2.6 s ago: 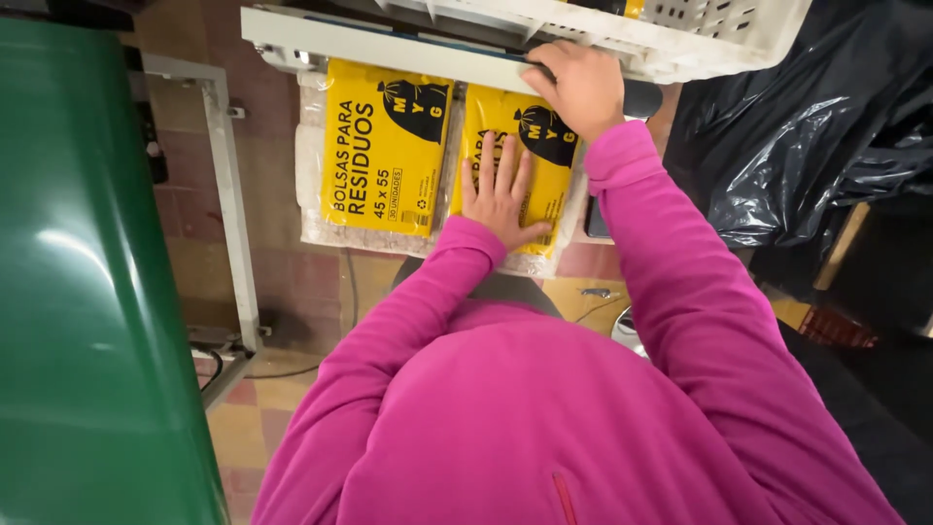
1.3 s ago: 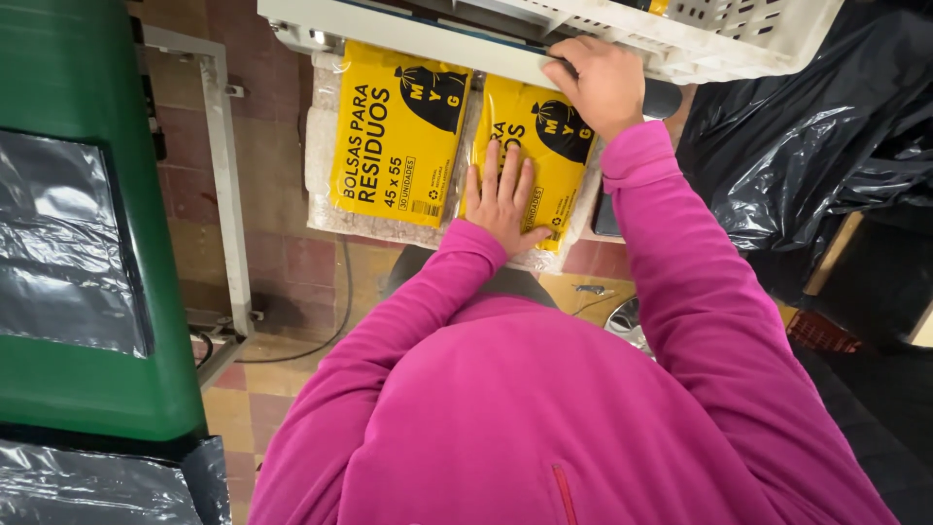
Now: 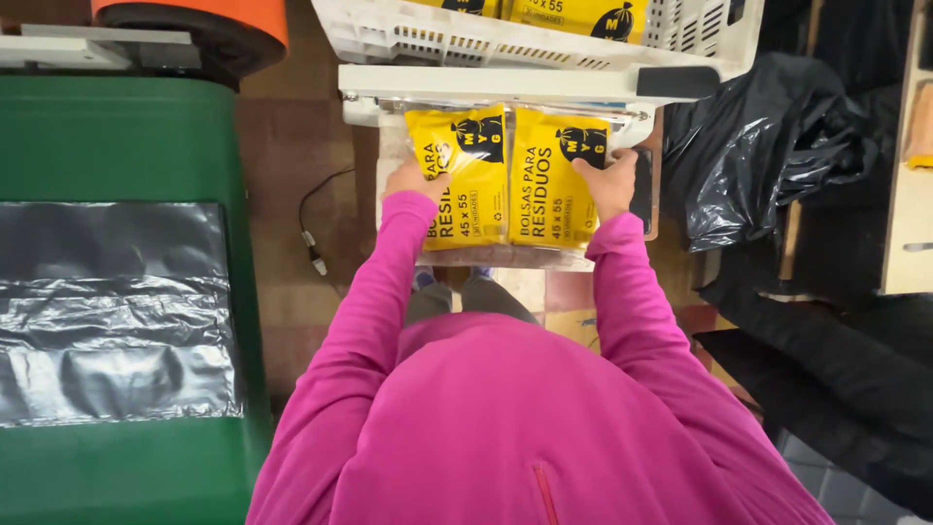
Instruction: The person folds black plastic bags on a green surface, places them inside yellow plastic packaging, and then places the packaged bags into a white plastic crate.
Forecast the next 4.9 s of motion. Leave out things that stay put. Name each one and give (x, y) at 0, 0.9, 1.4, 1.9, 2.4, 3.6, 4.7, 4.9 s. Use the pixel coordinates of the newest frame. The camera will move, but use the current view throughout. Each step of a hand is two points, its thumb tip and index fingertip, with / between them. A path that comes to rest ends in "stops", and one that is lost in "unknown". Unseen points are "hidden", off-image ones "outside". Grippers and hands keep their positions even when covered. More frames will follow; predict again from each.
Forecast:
yellow pack of trash bags: (461, 178) (490, 196) hidden hidden hidden hidden hidden hidden
yellow pack of trash bags: (558, 181) (508, 212) hidden hidden hidden hidden hidden hidden
left hand: (447, 177)/(428, 163) (478, 210)/(455, 174) (393, 257)/(340, 241) outside outside outside outside outside
right hand: (581, 160)/(617, 152) (514, 198)/(527, 93) unknown

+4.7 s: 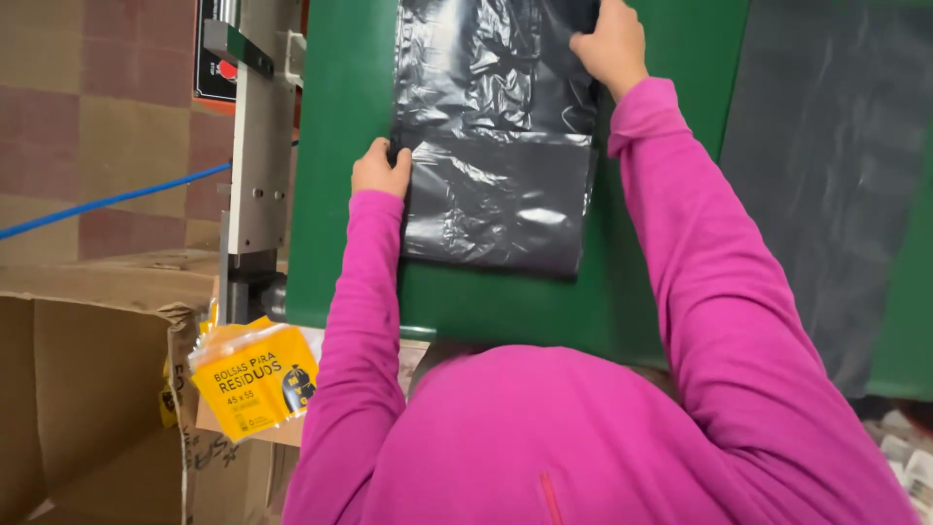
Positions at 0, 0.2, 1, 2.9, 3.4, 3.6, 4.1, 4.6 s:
stack of glossy black plastic bags: (496, 143) (489, 180) (481, 207) (483, 251) stops
stack of black plastic bags: (824, 190) (824, 190) (824, 190) (801, 179) (749, 205) (728, 204) (748, 234) (740, 272)
left hand: (407, 149)/(389, 144) (411, 154)/(395, 150) (456, 245)/(438, 178) (715, 336)/(714, 322) (692, 206)/(680, 201) (703, 203)/(687, 197) (682, 207)/(659, 213) (671, 207)/(664, 196)
right hand: (581, 45)/(594, 23) (578, 147)/(575, 119) (511, 200)/(547, 153) unknown

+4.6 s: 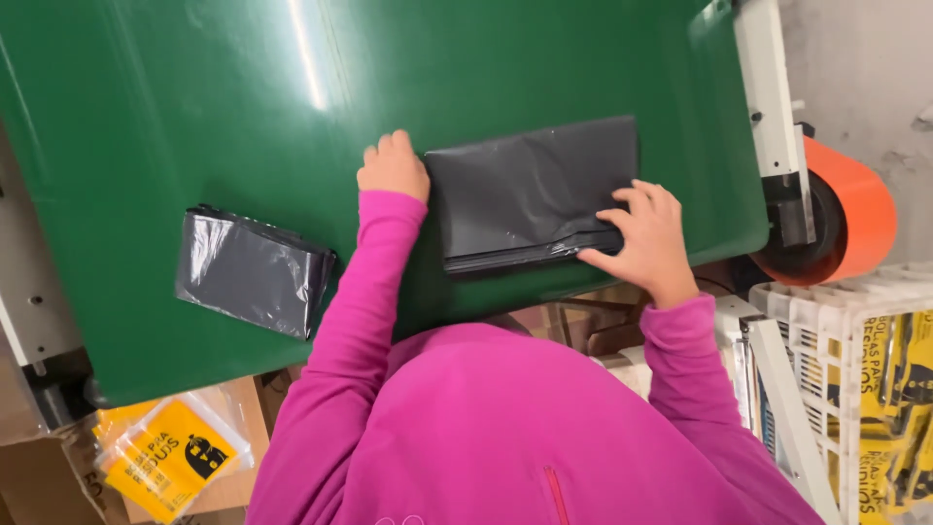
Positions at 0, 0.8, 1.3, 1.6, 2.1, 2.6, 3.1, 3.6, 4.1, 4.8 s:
stack of black plastic bags: (534, 194) (556, 213) (580, 209) (555, 242) (446, 182) (443, 192) (467, 280) (520, 309) (455, 302) (447, 285)
yellow printed packaging sleeve: (175, 455) (175, 455) (175, 455) (175, 455) (160, 471) (204, 438) (230, 258) (409, 151) (410, 153) (416, 169)
left hand: (422, 159)/(418, 151) (520, 287)/(516, 275) (549, 172)/(521, 157) (531, 235)/(520, 214) (208, 443)/(204, 441) (218, 428)/(225, 429) (303, 273)/(300, 266) (446, 244)/(440, 221) (461, 235)/(453, 217) (394, 254)/(384, 247)
right hand: (589, 240)/(598, 211) (523, 293)/(521, 259) (629, 237)/(650, 233) (583, 189)/(578, 164) (460, 176)/(478, 170) (452, 187)/(463, 179) (511, 255)/(507, 239) (562, 296)/(554, 270) (495, 284)/(498, 273) (497, 224)/(500, 236)

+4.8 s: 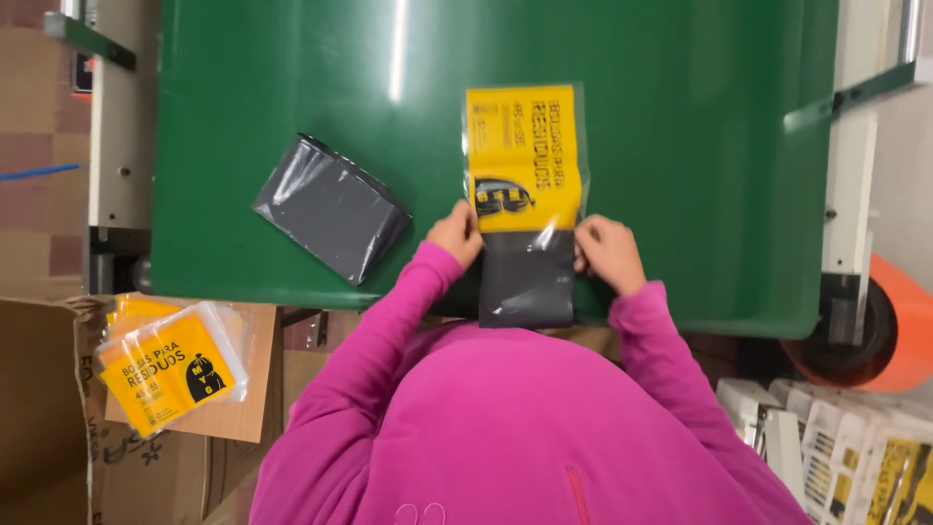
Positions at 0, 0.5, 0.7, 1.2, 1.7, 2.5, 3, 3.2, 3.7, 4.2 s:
stack of glossy black plastic bags: (332, 209) (332, 209) (340, 219) (326, 221) (404, 198) (422, 250) (458, 276) (447, 267) (391, 286) (385, 263)
yellow printed packaging sleeve: (523, 160) (548, 173) (579, 181) (532, 178) stops
yellow printed packaging sleeve: (172, 370) (172, 370) (172, 370) (172, 370) (164, 366) (110, 332) (324, 147) (321, 144) (317, 155) (334, 144)
left hand: (475, 231)/(468, 222) (482, 217)/(473, 206) (322, 170)/(287, 144) (258, 214)/(248, 205) (217, 339)/(205, 343) (140, 329)/(147, 325) (378, 218)/(366, 207) (375, 206)/(367, 201) (374, 221)/(370, 206) (325, 229)/(314, 224)
right hand: (580, 232)/(577, 244) (646, 196)/(641, 213) (630, 225)/(642, 223) (335, 184)/(351, 162) (411, 192)/(422, 191) (436, 236)/(432, 226) (481, 271)/(476, 250) (468, 263)/(466, 248) (396, 253)/(407, 238) (407, 193)/(411, 199)

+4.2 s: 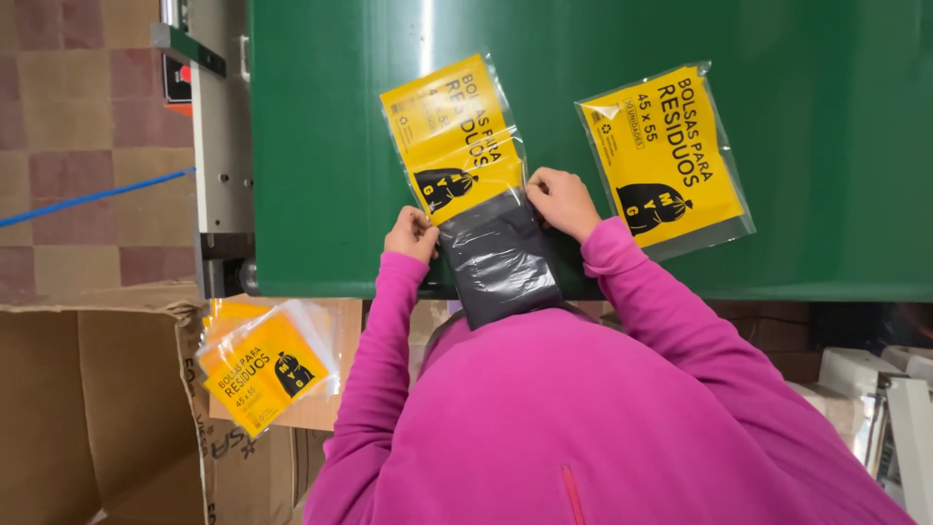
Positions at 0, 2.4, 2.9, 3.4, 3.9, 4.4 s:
yellow printed packaging sleeve: (665, 160) hidden hidden (834, 449) outside outside
yellow printed packaging sleeve: (453, 143) (664, 150) (702, 355) (760, 473) (764, 487) (797, 454)
left hand: (436, 229)/(425, 225) (713, 208)/(691, 133) (715, 346)/(736, 256) (754, 418)/(772, 399) (808, 427)/(791, 422) (863, 410)/(839, 389)
right hand: (529, 188)/(530, 193) (737, 153)/(747, 147) (783, 280)/(787, 270) outside outside outside

